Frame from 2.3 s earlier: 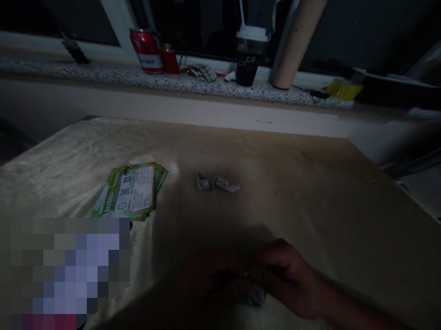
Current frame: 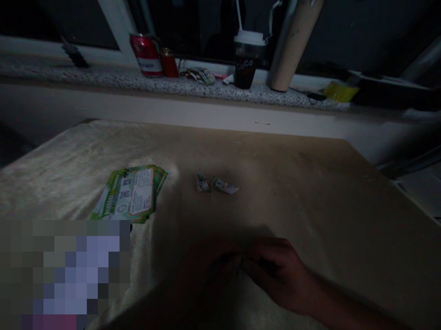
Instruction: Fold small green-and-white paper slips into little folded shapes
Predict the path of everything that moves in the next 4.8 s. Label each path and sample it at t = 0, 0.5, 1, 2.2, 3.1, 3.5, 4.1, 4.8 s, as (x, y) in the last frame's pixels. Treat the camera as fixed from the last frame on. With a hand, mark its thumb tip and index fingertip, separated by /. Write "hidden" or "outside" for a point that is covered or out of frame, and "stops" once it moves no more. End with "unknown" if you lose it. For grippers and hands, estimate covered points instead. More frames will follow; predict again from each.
small green-and-white folded paper slip: (241, 265) (244, 273) (246, 262) (261, 271) (251, 277) (246, 271) (250, 276) (253, 287)
left hand: (236, 257)/(243, 260) (236, 259)/(238, 266) (230, 247)/(231, 254) (255, 289)/(248, 282) (244, 277)/(245, 282) (237, 269)/(242, 271) (249, 272)/(260, 284) (245, 286)/(259, 304)
right hand: (245, 263)/(256, 281) (246, 262)/(266, 282) (253, 244)/(261, 267) (255, 240)/(254, 256) (245, 259)/(251, 273) (245, 268)/(252, 286) (247, 271)/(255, 295) (248, 268)/(266, 302)

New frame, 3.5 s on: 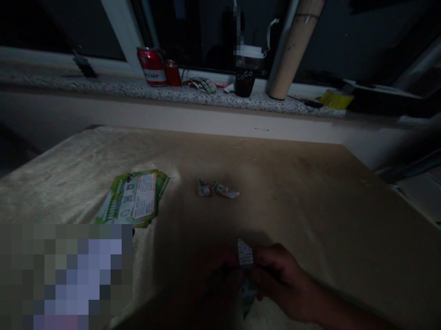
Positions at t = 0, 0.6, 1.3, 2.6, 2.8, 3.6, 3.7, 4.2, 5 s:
small green-and-white folded paper slip: (247, 275) (251, 280) (253, 291) (250, 287) (249, 282) (248, 277) stops
left hand: (238, 273)/(243, 275) (249, 276)/(260, 288) (245, 289)/(260, 308) (240, 289)/(240, 300) (239, 282)/(234, 294) (242, 278)/(239, 293) (241, 277)/(235, 292) (240, 276)/(234, 291) (241, 279)/(247, 291)
right hand: (245, 272)/(252, 290) (247, 274)/(255, 298) (248, 271)/(266, 306) (247, 262)/(263, 294) (248, 256)/(261, 288) (250, 254)/(260, 283) (249, 254)/(261, 284) (249, 254)/(259, 282) (247, 265)/(261, 292)

